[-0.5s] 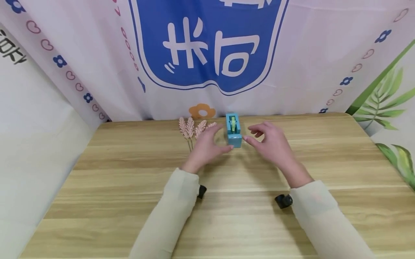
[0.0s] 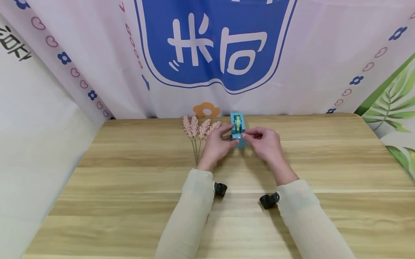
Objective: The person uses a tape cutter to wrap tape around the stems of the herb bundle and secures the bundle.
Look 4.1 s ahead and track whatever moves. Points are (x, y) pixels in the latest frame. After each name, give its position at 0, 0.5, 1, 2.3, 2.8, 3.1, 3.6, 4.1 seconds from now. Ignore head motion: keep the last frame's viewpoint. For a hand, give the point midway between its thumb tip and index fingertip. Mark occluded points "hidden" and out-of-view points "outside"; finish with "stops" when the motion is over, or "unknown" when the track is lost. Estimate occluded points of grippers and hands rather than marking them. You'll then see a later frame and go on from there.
strip of clear tape: hidden hidden hidden hidden (238, 130) (238, 135) (240, 139) (241, 140)
right hand: (238, 133) (235, 134) (234, 133) (233, 127) (232, 131) (233, 137) (235, 142) (236, 145)

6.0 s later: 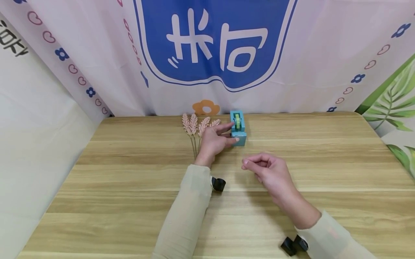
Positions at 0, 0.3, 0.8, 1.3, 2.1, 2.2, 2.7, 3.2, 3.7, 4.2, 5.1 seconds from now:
pink herb bundle with thin stems: (195, 136) (195, 136) (195, 136) (195, 136) (195, 136) (195, 136) (195, 136) (205, 146) (209, 145) (211, 143) (214, 144)
left hand: (231, 132) (231, 132) (231, 132) (231, 131) (208, 135) (196, 136) (184, 148) (196, 154) (199, 149) (198, 147) (199, 151)
right hand: (238, 160) (238, 164) (238, 168) (238, 174) stops

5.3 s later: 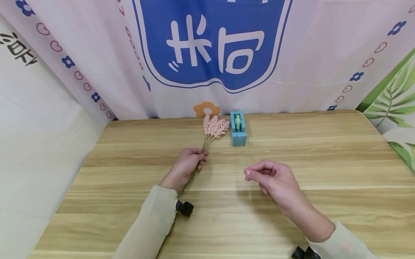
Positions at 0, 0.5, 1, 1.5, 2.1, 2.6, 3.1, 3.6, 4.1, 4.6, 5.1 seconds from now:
pink herb bundle with thin stems: (209, 141) (211, 141) (211, 142) (213, 142) (212, 141) (193, 146) (189, 166) (208, 167) (243, 161) (277, 154) (289, 152)
strip of clear tape: (242, 153) (242, 153) (242, 153) (242, 153) (243, 152) (245, 146) stops
left hand: (201, 154) (202, 155) (202, 157) (201, 156) (197, 152) (167, 161) (157, 171) (174, 170) (210, 166) (230, 165) (235, 159)
right hand: (239, 172) (240, 172) (240, 171) (240, 171) (240, 170) (244, 160) (247, 156) (247, 157) (245, 158) stops

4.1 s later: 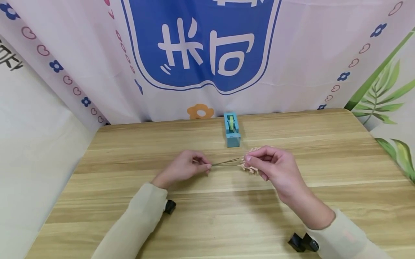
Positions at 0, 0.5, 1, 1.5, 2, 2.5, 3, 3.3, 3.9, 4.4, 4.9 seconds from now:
pink herb bundle with thin stems: (236, 161) (268, 153) (278, 151) (279, 152) (278, 153) (279, 155) (280, 157) (280, 159) (281, 153) (277, 158) (276, 161)
left hand: (205, 168) (224, 166) (230, 160) (231, 157) (231, 160) (230, 161) (231, 163) (232, 163) (232, 161) (231, 164) (231, 165)
right hand: (239, 158) (238, 159) (237, 159) (236, 160) (235, 164) (234, 166) (235, 167) (235, 168) (236, 162) stops

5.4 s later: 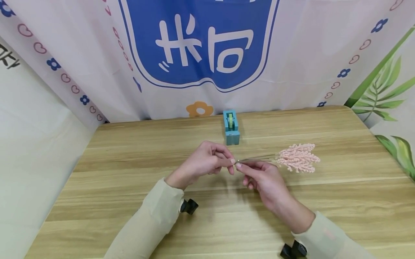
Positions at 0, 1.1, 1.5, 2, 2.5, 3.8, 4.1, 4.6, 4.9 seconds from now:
pink herb bundle with thin stems: (275, 158) (275, 156) (268, 152) (279, 160) (281, 164) (270, 157) (270, 156) (271, 152) (270, 152)
right hand: (233, 165) (233, 161) (236, 168) (238, 157) (235, 163) (249, 165) (248, 165) (246, 163) (245, 160)

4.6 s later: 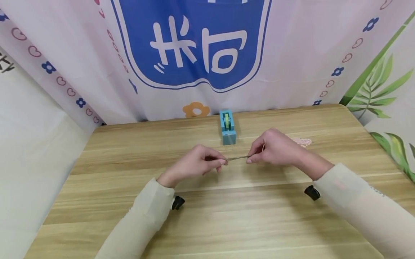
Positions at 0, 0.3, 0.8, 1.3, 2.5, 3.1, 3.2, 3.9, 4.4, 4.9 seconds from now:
pink herb bundle with thin stems: (266, 151) (265, 151) (265, 147) (265, 141) (263, 143) (262, 143) (263, 139) (261, 140) (260, 136) (258, 135)
left hand: (220, 163) (219, 161) (218, 154) (219, 153) (217, 155) (217, 152) (216, 151) (218, 147) stops
right hand: (242, 162) (241, 159) (241, 154) (241, 147) (239, 152) (237, 148) (236, 148) (238, 148) (234, 145) (234, 144)

